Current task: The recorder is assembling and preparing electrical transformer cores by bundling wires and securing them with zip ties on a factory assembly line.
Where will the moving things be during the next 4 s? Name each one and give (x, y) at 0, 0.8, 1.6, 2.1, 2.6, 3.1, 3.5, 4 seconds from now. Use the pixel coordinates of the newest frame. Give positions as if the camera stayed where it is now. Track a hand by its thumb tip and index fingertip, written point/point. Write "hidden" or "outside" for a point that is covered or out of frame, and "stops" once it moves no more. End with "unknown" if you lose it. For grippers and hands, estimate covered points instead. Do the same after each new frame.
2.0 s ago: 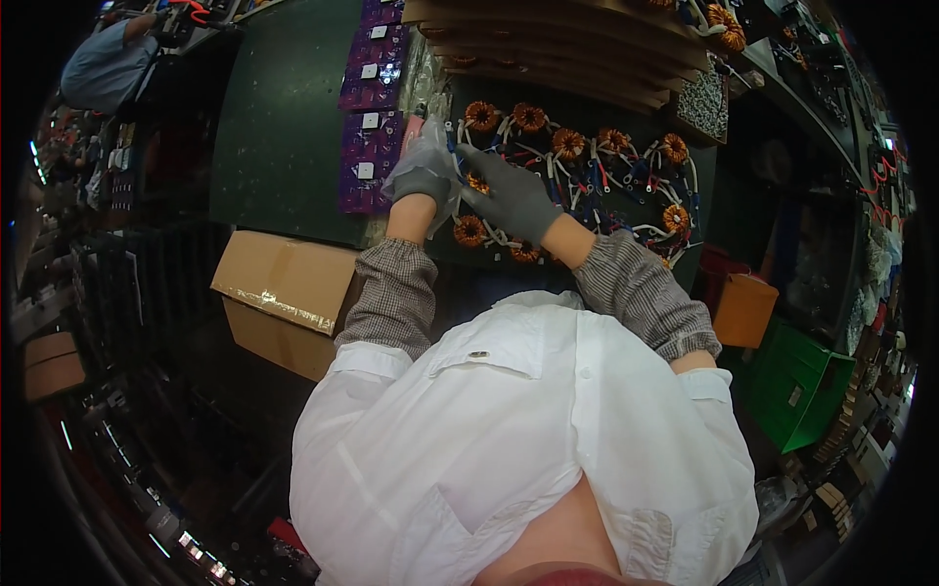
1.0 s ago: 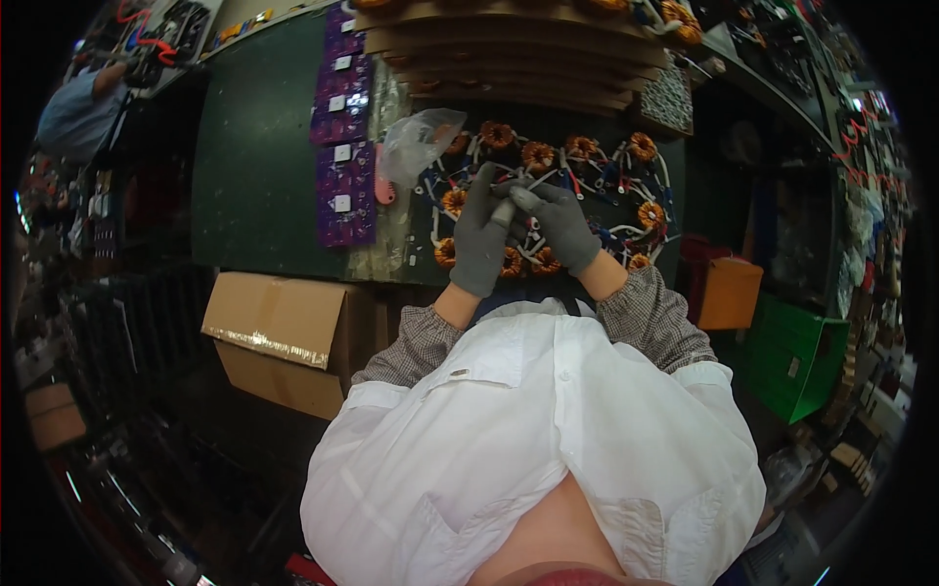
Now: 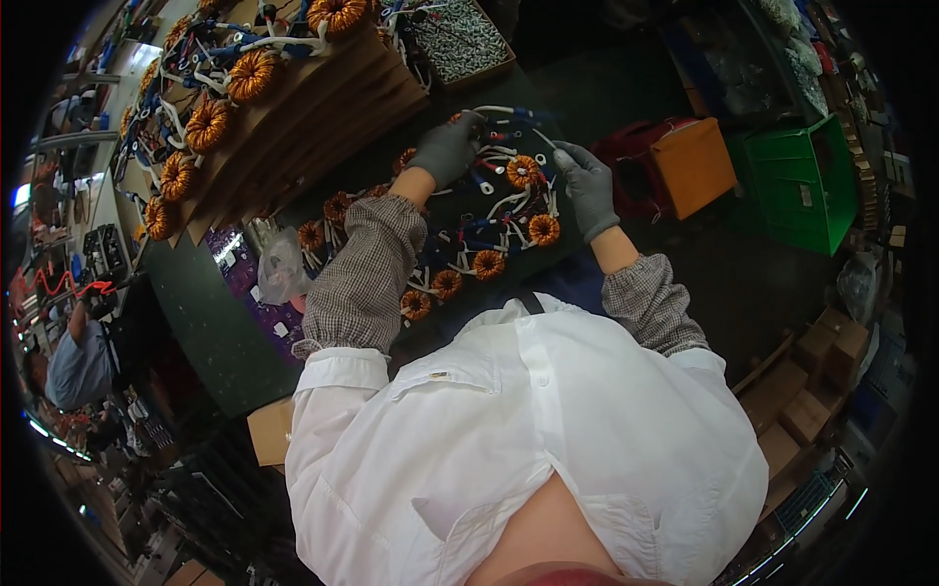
copper toroidal coil with leads: (461, 120) (462, 129) (460, 127) (458, 127) (459, 126) (467, 123) (437, 124) (437, 124)
copper toroidal coil with leads: (522, 171) (522, 171) (522, 171) (522, 171) (522, 171) (522, 171) (519, 163) (554, 167)
white zip tie: (546, 141) (497, 129) (500, 123) (482, 128) (487, 126) (491, 123) hidden hidden
left hand: (472, 147)/(477, 130) (482, 140)/(471, 121) (473, 141)/(465, 128) (470, 128)/(476, 127) (479, 133)/(478, 131) (492, 127)/(479, 107) (444, 170)/(431, 148) (375, 265)/(368, 249)
right hand: (555, 155)/(551, 148) (510, 126)/(511, 128) (479, 133)/(488, 126) (493, 119)/(491, 115) (496, 117)/(491, 114) (500, 122)/(498, 119) (518, 166)/(529, 164) (540, 172)/(558, 164)

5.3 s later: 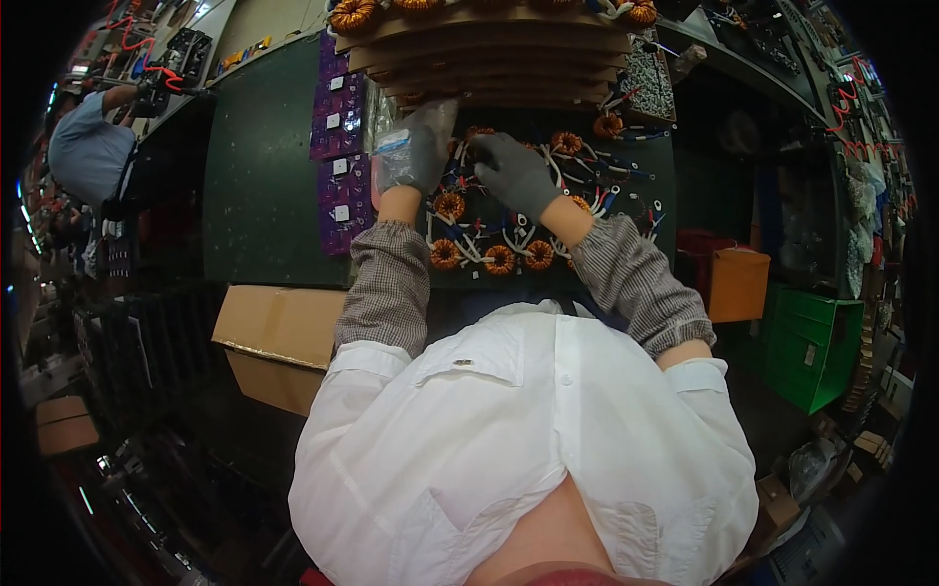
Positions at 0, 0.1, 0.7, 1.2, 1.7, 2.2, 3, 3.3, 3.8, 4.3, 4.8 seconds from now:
clear plastic bag: (412, 148) (425, 136) (401, 127) (410, 131) (405, 128) (425, 125) stops
copper toroidal coil with leads: (578, 207) hidden hidden hidden hidden hidden hidden hidden (611, 211) stops
white zip tie: hidden hidden hidden hidden hidden (430, 150) (643, 232) (646, 224) (627, 206) (638, 198) (619, 200)
left hand: (435, 142)/(428, 139) (447, 144)/(440, 128) (434, 122)/(425, 123) (428, 129)/(420, 127) (426, 141)/(425, 121) (427, 159)/(427, 154) (601, 204)/(600, 177) (604, 206)/(607, 174) (616, 210)/(611, 192) (618, 212)/(610, 192) (606, 208)/(610, 189)
right hand: (481, 166)/(475, 139) (466, 154)/(455, 125) (443, 130)/(449, 125) (443, 140)/(453, 137) (440, 127)/(450, 127) (483, 123)/(495, 107) (649, 253)/(643, 248) (660, 232)/(657, 231) (640, 207)/(639, 207) (636, 200)/(636, 198) (620, 201)/(620, 200)

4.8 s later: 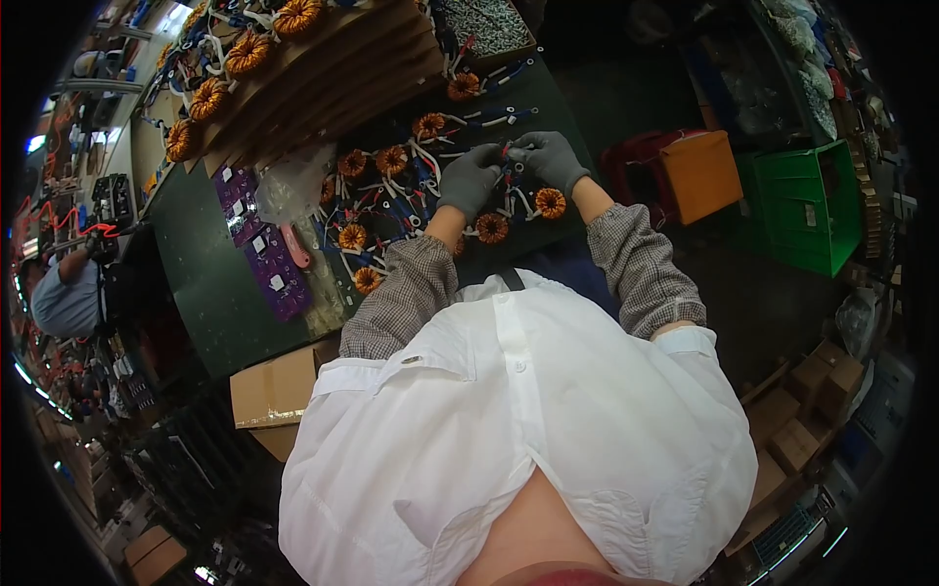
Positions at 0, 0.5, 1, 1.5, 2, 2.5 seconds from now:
copper toroidal coil with leads: (496, 166) (493, 170) (493, 166) (493, 163) (458, 171) (458, 171)
copper toroidal coil with leads: (550, 202) (550, 202) (550, 202) (550, 202) (550, 202) (533, 126)
left hand: (496, 168)/(494, 147) (495, 164)/(494, 169) (499, 167)/(500, 162) (500, 159)/(493, 149) (434, 227)/(412, 197) (429, 259)/(432, 233)
right hand: (509, 153)/(513, 151) (493, 153)/(504, 150) (510, 143)/(506, 146) (506, 148)/(506, 147) (577, 180)/(587, 170) (543, 130)/(555, 112)

